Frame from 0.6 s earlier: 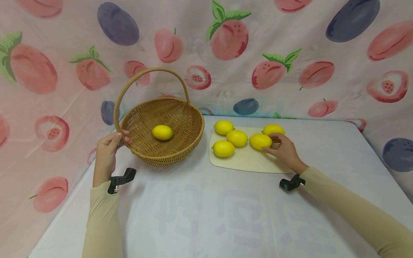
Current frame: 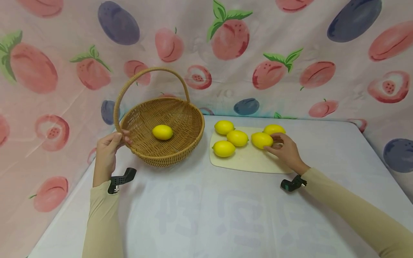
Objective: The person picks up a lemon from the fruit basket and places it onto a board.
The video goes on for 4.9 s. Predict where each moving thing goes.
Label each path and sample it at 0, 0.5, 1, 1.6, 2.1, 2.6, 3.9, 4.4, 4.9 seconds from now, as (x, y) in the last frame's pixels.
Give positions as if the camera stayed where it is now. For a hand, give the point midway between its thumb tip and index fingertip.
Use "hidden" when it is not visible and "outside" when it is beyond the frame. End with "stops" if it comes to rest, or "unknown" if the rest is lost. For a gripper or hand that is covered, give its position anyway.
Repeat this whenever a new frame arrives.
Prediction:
right hand: (268, 142) (270, 142) (271, 128) (244, 111) (209, 104) (177, 107) (162, 121) (163, 126) (163, 135)

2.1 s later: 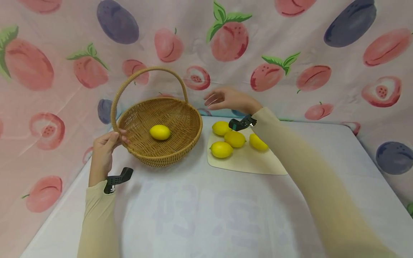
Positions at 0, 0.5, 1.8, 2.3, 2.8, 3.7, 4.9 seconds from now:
yellow lemon: (160, 133) (160, 133) (160, 133) (160, 131) (158, 137) (160, 145) (153, 126)
right hand: (207, 105) (176, 107) (160, 121) (161, 126) (161, 136) (160, 144) (155, 125)

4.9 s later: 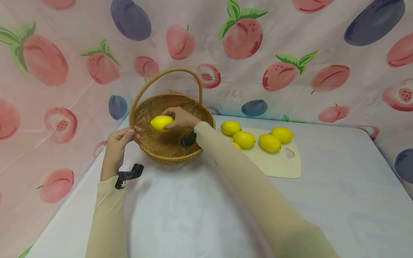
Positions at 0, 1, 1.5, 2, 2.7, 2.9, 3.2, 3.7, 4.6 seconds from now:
yellow lemon: (162, 123) (166, 115) (167, 117) (174, 114) (197, 113) (206, 114) (221, 114) (249, 120) (268, 149)
right hand: (164, 122) (168, 113) (169, 116) (175, 113) (198, 112) (207, 113) (222, 114) (251, 119) (271, 149)

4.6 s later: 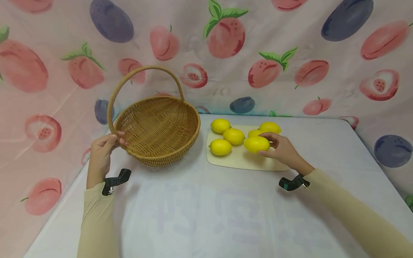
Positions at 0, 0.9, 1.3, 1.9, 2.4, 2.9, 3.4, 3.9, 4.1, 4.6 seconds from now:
yellow lemon: (257, 145) (253, 153) (251, 154) (252, 154) (251, 154) (252, 153) (252, 152) stops
left hand: (122, 137) (122, 136) (122, 136) (122, 135) (121, 135) (121, 135) (120, 133) (122, 133) (121, 132) (116, 127)
right hand: (259, 144) (256, 152) (253, 153) (256, 153) (255, 153) (257, 152) (257, 152) stops

